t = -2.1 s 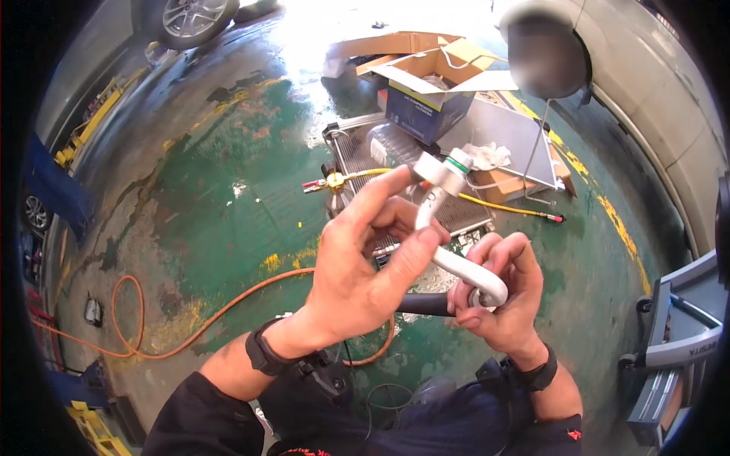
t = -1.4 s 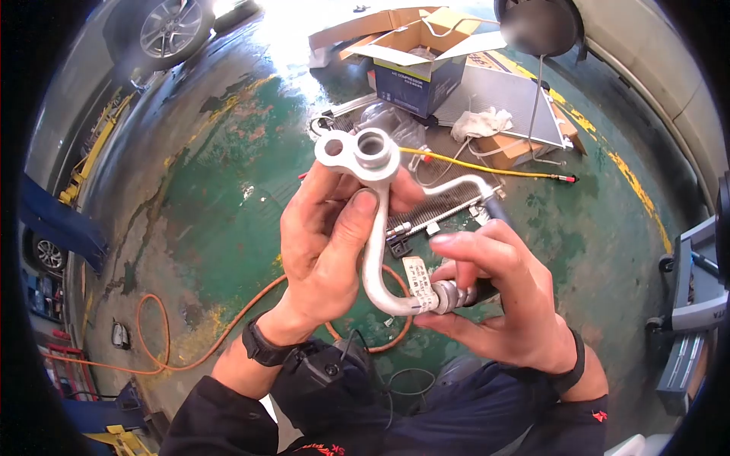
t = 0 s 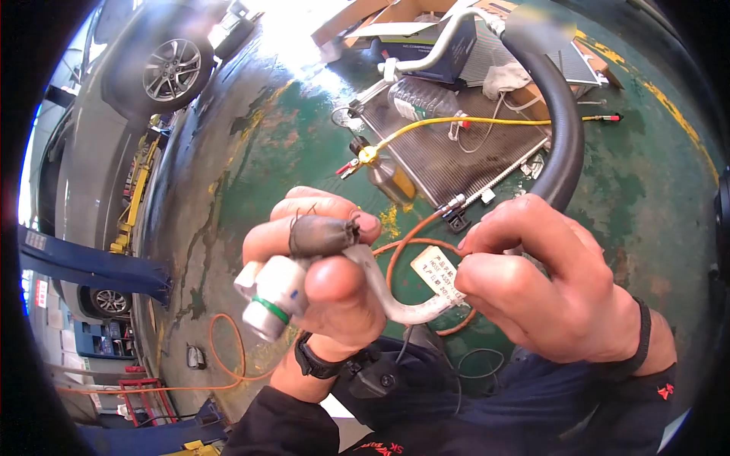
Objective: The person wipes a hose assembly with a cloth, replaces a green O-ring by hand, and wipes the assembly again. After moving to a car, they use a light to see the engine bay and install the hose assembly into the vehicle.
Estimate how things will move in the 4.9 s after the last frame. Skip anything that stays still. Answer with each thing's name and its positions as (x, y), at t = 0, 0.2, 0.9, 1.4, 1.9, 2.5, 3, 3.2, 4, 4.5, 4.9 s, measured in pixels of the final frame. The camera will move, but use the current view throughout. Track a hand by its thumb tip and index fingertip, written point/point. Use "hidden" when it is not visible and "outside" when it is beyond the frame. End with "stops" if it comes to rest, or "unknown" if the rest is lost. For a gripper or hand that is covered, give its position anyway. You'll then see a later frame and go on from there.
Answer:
A/C hose assembly (black rubber with aluminum ends): (557, 182) (556, 179) (541, 157) (527, 150) (545, 170) (544, 175) (529, 176) (530, 178) (485, 206) (466, 209) (464, 214)
left hand: (338, 301)/(320, 221) (310, 221)/(325, 187) (398, 286)/(370, 213) (427, 289)/(380, 217) (490, 297)/(450, 247) (476, 290)/(436, 249) (472, 272)/(419, 237) (473, 279)/(423, 241) (449, 201)/(416, 191) (436, 171)/(409, 139) (447, 185)/(426, 145)
right hand: (467, 276)/(468, 268) (464, 277)/(467, 265) (479, 270)/(456, 223) (486, 268)/(438, 206) (487, 286)/(480, 264) (479, 283)/(479, 267) (479, 291)/(478, 269) (477, 287)/(478, 269) (479, 314)/(444, 252) (492, 261)/(478, 236) (495, 268)/(480, 249)

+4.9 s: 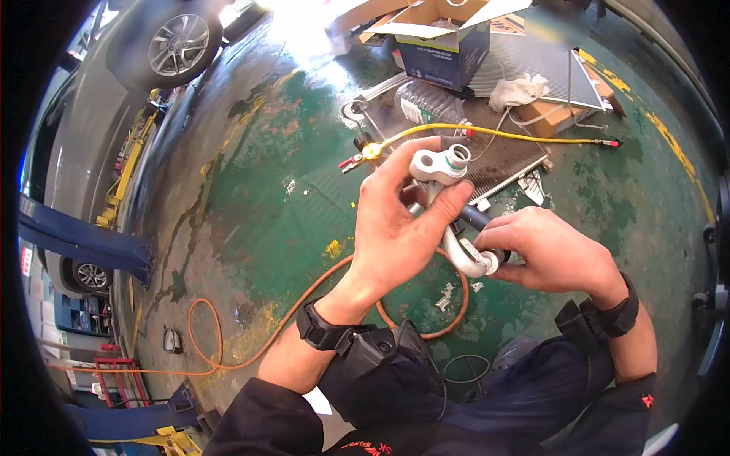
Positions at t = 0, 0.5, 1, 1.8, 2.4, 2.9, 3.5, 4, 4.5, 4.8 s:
A/C hose assembly (black rubber with aluminum ends): (477, 219) (464, 245) (477, 303) (476, 352) (456, 354) (454, 356) (453, 352) (459, 347) (465, 349) (466, 355)
left hand: (468, 189)/(450, 148) (445, 170)/(412, 121) (492, 231)/(468, 147) (513, 298)/(527, 198) (520, 310)/(518, 187) (519, 310)/(520, 192) (520, 302)/(519, 189) (513, 290)/(510, 184) (511, 285)/(516, 193) (515, 290)/(522, 202)
right hand: (498, 274)/(486, 254) (490, 270)/(475, 243) (525, 248)/(503, 181) (530, 292)/(529, 236) (534, 287)/(531, 225) (541, 268)/(532, 219) (525, 260)/(525, 212) (538, 266)/(530, 212) (546, 273)/(537, 233) (546, 275)/(539, 240)

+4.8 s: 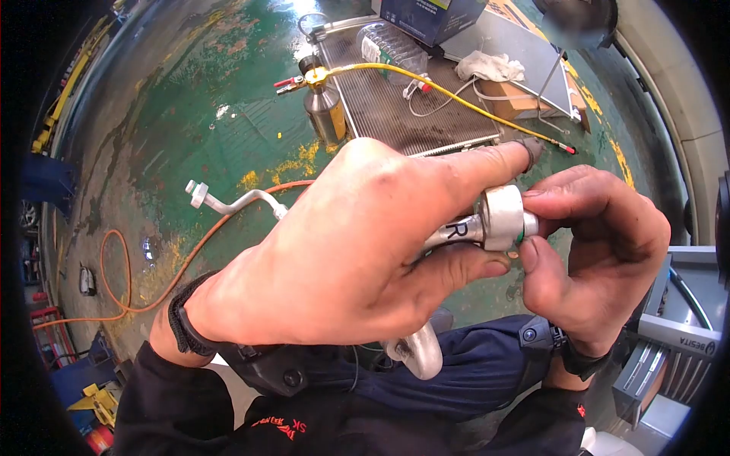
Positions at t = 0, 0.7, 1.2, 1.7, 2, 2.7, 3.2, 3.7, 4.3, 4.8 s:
A/C hose assembly (black rubber with aluminum ends): (411, 347) (285, 204) (284, 190) (440, 354) (437, 358) (437, 338) (449, 301) (462, 187) (487, 196) (483, 214)
left hand: (487, 268)/(522, 155) (456, 260)/(516, 168) (449, 247)/(528, 157) (494, 275)/(526, 137) (497, 274)/(517, 131) (492, 237)/(489, 94) (496, 180)/(477, 90) (451, 71)/outside outside outside
right hand: (529, 256)/(534, 209) (539, 265)/(543, 232) (534, 237)/(545, 219) (559, 235)/(542, 180) (557, 239)/(548, 165) (614, 171)/(587, 157) (553, 174)/(533, 106) (529, 166)/(495, 135) (664, 142)/(652, 138) (681, 153)/(667, 148)

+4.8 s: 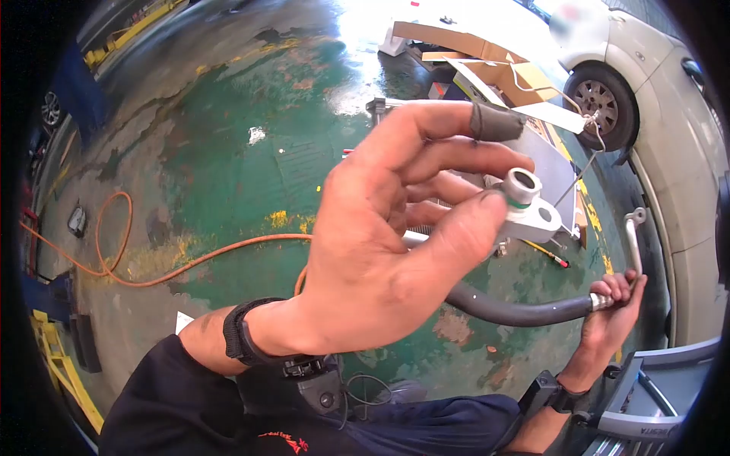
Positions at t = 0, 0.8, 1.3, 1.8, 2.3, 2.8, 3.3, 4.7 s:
A/C hose assembly (black rubber with aluminum ends): (502, 311) (573, 294) (573, 293) (569, 287) (561, 294) (553, 304) (543, 314) (538, 288)
left hand: (493, 210)/(472, 111) (499, 255)/(481, 122) (505, 254)/(486, 125) (488, 240)/(467, 133) (492, 230)/(464, 120) (494, 242)/(481, 125) (498, 287)/(504, 179) (517, 334)/(543, 273)
right hand: (646, 278)/(634, 275) (672, 365)/(660, 379) (670, 375)/(659, 380) (682, 388)/(673, 363) (673, 346)/(661, 364) (672, 331)/(667, 321) (656, 293)/(645, 283) (584, 248)/(574, 245)

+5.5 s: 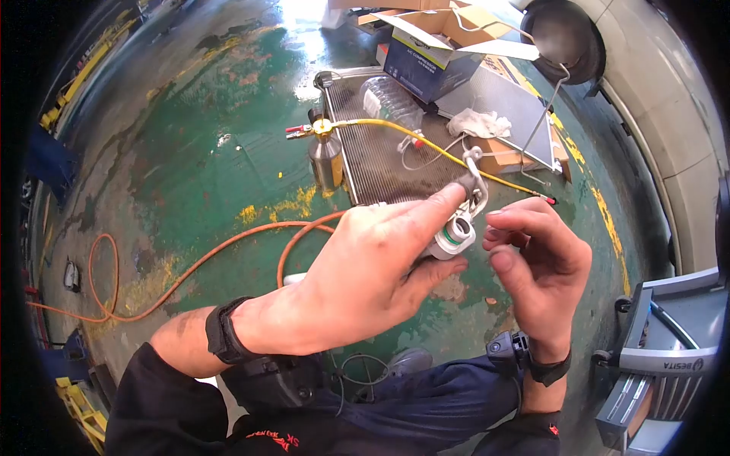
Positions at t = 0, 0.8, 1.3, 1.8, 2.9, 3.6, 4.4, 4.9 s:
A/C hose assembly (black rubber with aluminum ends): (456, 228) (283, 265) (313, 358) (324, 364) (307, 322) (398, 317) (306, 336) (328, 308)
white cloth: (479, 124) (479, 124) (479, 124) (479, 124) (478, 123) (499, 206) (428, 256) (421, 253)
left hand: (452, 269)/(465, 185) (411, 289)/(426, 243) (424, 313)/(423, 264) (430, 311)/(434, 249) (218, 301)/(171, 267) (471, 236)/(448, 172) (374, 251)/(380, 161) (345, 225)/(335, 187)
right hand: (488, 246)/(493, 215) (462, 270)/(460, 242) (470, 279)/(463, 252) (484, 252)/(493, 229) (479, 129)/(479, 129) (549, 101)/(528, 99) (448, 304)/(430, 236) (406, 239)/(398, 207)

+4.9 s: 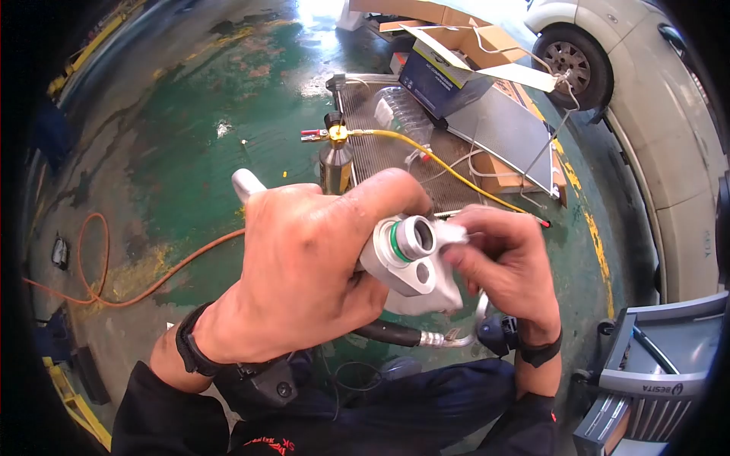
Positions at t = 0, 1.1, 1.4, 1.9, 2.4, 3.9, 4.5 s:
A/C hose assembly (black rubber with aluminum ends): (376, 331) (263, 289) (260, 291) (260, 295) (265, 302) (294, 411) (286, 410)
white cloth: (439, 274) (463, 268) (469, 276) (438, 268) (440, 285) (436, 343) (483, 295)
left hand: (395, 253)/(392, 217) (394, 291)/(412, 214) (389, 286)/(406, 212) (392, 284)/(410, 212) (391, 283)/(415, 221) (413, 357)/(490, 275) (413, 343)/(463, 290)
right hand: (440, 266)/(434, 235) (460, 289)/(468, 255) (531, 251)/(489, 229) (453, 284)/(449, 242) (453, 295)/(451, 263) (459, 347)/(457, 351) (527, 292)/(520, 256)

